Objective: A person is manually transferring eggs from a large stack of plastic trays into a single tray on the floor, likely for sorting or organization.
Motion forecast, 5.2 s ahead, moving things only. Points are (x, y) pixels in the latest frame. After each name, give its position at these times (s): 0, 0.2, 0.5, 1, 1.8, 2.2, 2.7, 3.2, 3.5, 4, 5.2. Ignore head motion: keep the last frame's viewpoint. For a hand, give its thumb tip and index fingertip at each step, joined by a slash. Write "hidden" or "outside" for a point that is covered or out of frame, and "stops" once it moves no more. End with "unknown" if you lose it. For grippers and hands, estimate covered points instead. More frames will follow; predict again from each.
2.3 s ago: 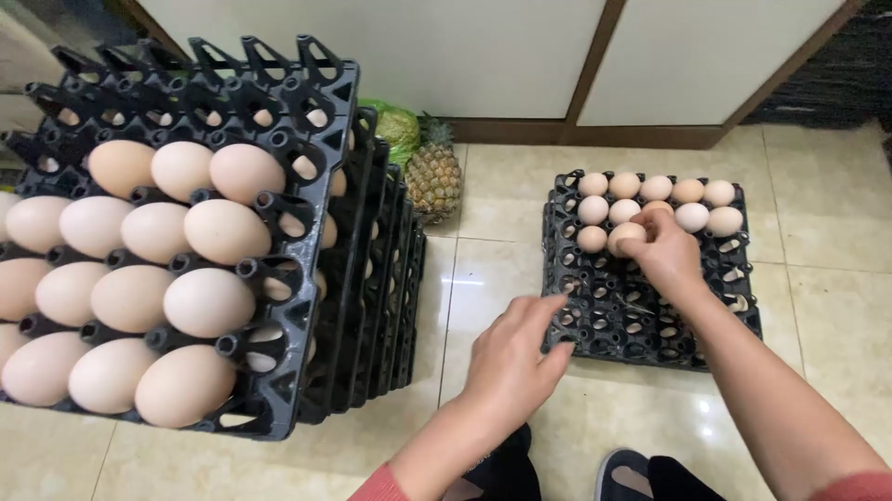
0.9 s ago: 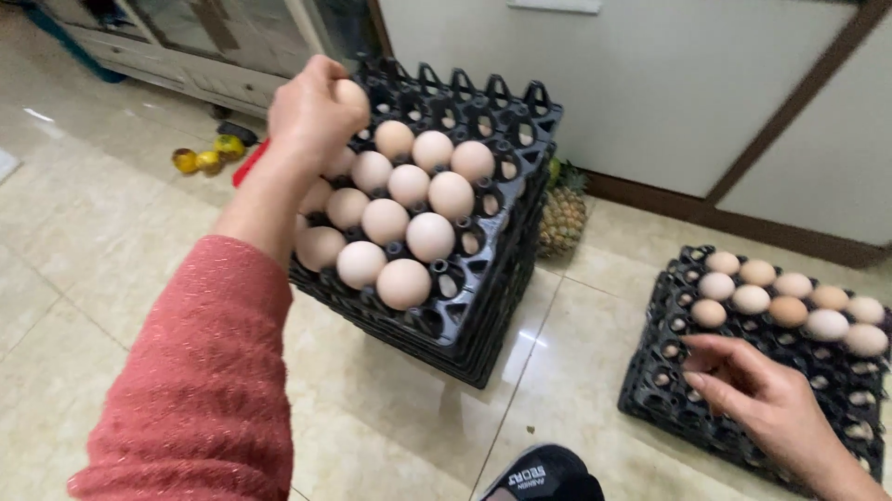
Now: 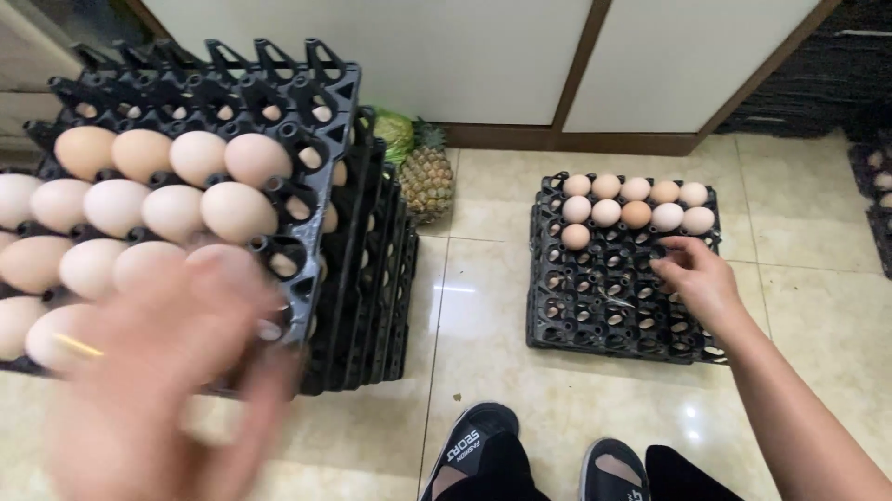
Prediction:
peach egg: (574, 237) (574, 237) (584, 238) (590, 257) outside (28, 142) hidden hidden hidden (15, 181) (15, 181)
pale beige egg: (698, 220) (698, 220) (698, 220) (698, 220) (698, 220) (698, 220) (698, 220) (711, 227) (727, 217) (602, 308) (80, 121)
left hand: (266, 366)/(269, 288) (494, 423)/(499, 388) (572, 373)/(577, 353) (568, 297)/(564, 233) outside (27, 146)/(3, 123) (195, 395)/(192, 377) (445, 463)/(445, 453) (536, 392)/(541, 360) (587, 330)/(590, 288) (73, 127)/(47, 103)
right hand: (659, 265)/(662, 246) (608, 253)/(617, 237) (578, 240)/(596, 233) (583, 268)/(584, 216) (578, 285)/(560, 238) (590, 275)/(572, 243) (703, 244)/(706, 225) (704, 233)/(723, 213) (718, 223)/(737, 205) (605, 336)/(585, 255) (612, 307)/(595, 267)

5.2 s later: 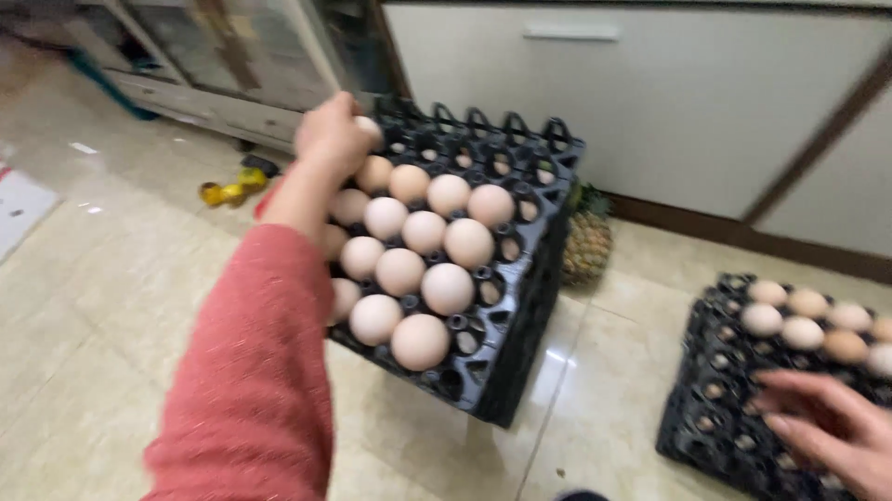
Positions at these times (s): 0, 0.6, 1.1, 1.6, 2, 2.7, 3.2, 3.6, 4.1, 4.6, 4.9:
pinkish white egg: (882, 359) (882, 359) outside (792, 379) (477, 157) (396, 122) (394, 141) stops
brown egg: (843, 347) (843, 347) (843, 347) (843, 347) (843, 347) (843, 347) (836, 350) (862, 348) (815, 390) (505, 169) (418, 122)
left hand: (366, 137)/(356, 118) (456, 433)/(456, 419) (756, 454)/(770, 420) (778, 396)/(797, 356) (496, 194)/(479, 137) (391, 139)/(371, 113) (480, 372)/(498, 309) (719, 476)/(731, 434) (805, 413)/(804, 383) (518, 207)/(504, 147) (423, 135)/(410, 114)
right hand: (782, 429)/(769, 379) outside outside (781, 406)/(779, 315) (788, 384)/(785, 314) outside (835, 351)/(854, 344) (851, 346)/(869, 343) (802, 419)/(793, 332) (780, 416)/(777, 334) (784, 411)/(774, 348)

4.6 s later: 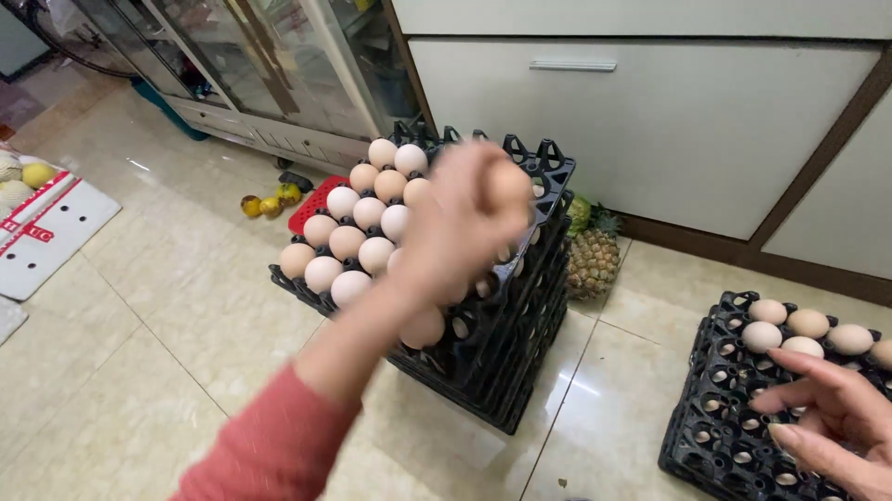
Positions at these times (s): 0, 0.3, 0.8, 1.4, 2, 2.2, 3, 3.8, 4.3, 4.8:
brown egg: (507, 185) (434, 142) (449, 155) (444, 163) stops
cream egg: (801, 349) (801, 349) (801, 349) (819, 356) (802, 409) (768, 411) (468, 159) (478, 171) stops
pale pink egg: (761, 337) (761, 337) (761, 337) (761, 337) (761, 337) (761, 337) (761, 337) (768, 342) (752, 365) (717, 424)
left hand: (517, 219)/(505, 165) (438, 154)/(427, 134) (449, 160)/(434, 123) (718, 480)/(726, 452) (794, 431)/(813, 378) (767, 437)/(787, 377) (467, 169)/(463, 146) outside/(682, 471) (723, 437)/(734, 377) (712, 449)/(722, 398)
right hand: (785, 437)/(783, 354) (792, 434)/(782, 369) (874, 393)/(874, 366) (820, 363)/(837, 351) (797, 432)/(788, 391) (784, 439)/(779, 369) (824, 416)/(807, 376) (762, 343)/(790, 337) (751, 374)/(771, 327) (720, 447)/(713, 354)

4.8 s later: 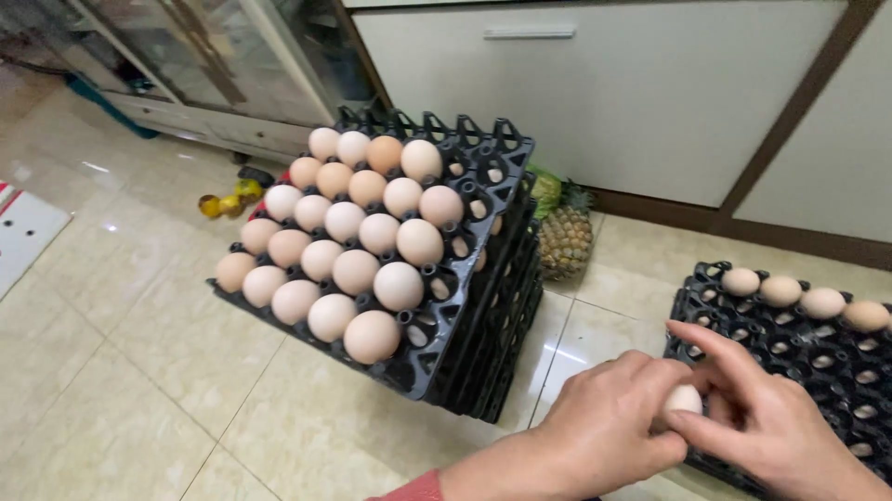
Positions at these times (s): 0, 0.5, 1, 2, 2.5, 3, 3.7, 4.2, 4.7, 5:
pale pink egg: (682, 404) (438, 145) (443, 173) stops
cream egg: outside outside outside outside (888, 330) (735, 383) (455, 125) (461, 134) stops
tan egg: (866, 316) (866, 316) (866, 316) (866, 316) (866, 316) (866, 316) (866, 316) (862, 320) (882, 319) (775, 394)
left hand: (672, 435)/(680, 381) (445, 165)/(436, 127) (464, 241)/(462, 176) (668, 492)/(674, 464) (735, 444)/(751, 397) (739, 405)/(729, 366) (457, 127)/(444, 104) (587, 404)/(604, 368) (733, 456)/(747, 401) (765, 419)/(778, 362)
right hand: (686, 426)/(676, 332) (723, 399)/(705, 351) (855, 360)/(858, 339) outside outside (742, 411)/(746, 320) (791, 369)/(782, 338) (863, 321)/(884, 307) (867, 327)/outside (787, 422)/(759, 330)

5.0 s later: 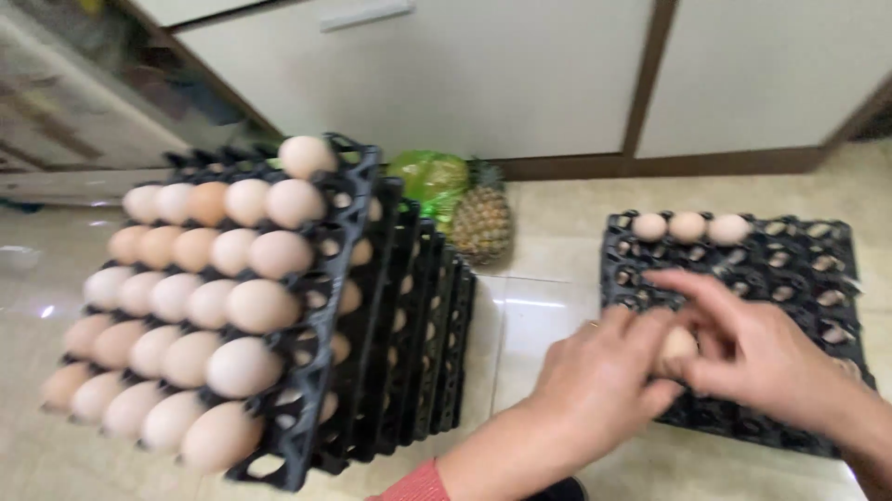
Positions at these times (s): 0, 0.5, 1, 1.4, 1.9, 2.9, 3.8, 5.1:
tan egg: (676, 348) (427, 301) (253, 149) (258, 161) stops
pale pink egg: (728, 230) (728, 230) (728, 230) (728, 230) (726, 236) (411, 299) (222, 166) (222, 166)
beige egg: (687, 227) (687, 227) (687, 227) (687, 227) (687, 227) (687, 227) (687, 227) (611, 369)
left hand: (659, 384)/(664, 323) (421, 341)/(413, 265) (256, 150)/(242, 138) (301, 263)/(306, 196) (595, 435)/(596, 391) (414, 344)/(401, 265) (171, 142)/(161, 112) (611, 398)/(607, 328)
right hand: (695, 369)/(658, 282) (666, 379)/(642, 293) (699, 337)/(680, 293) (733, 253)/(745, 230) (720, 241)/(741, 224) (688, 319)/(675, 248) (736, 305)/(734, 268) (621, 382)/(589, 317)

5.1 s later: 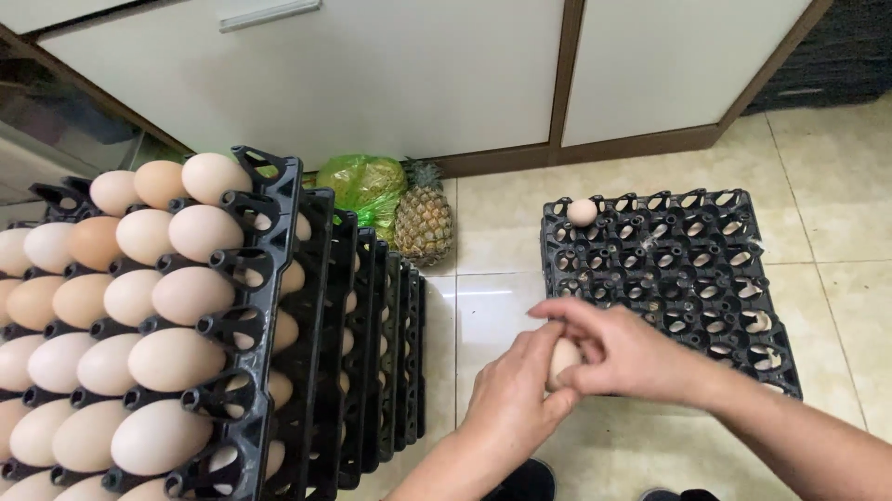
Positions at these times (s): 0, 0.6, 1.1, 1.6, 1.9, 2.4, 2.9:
beige egg: (563, 362) outside (60, 196) (72, 198) stops
pinkish beige egg: (581, 212) (595, 219) (590, 230) (561, 277) (524, 323) (426, 376) outside
left hand: (566, 392)/(555, 323) outside (82, 217)/(37, 177) (81, 273)/(45, 223) (479, 413)/(454, 334) (450, 373)/(463, 300) outside
right hand: (574, 374)/(538, 313) (609, 230)/(586, 199) (601, 241)/(599, 205) (590, 284)/(565, 246) (561, 291)/(531, 280) (558, 301)/(529, 290) (601, 275)/(578, 264)

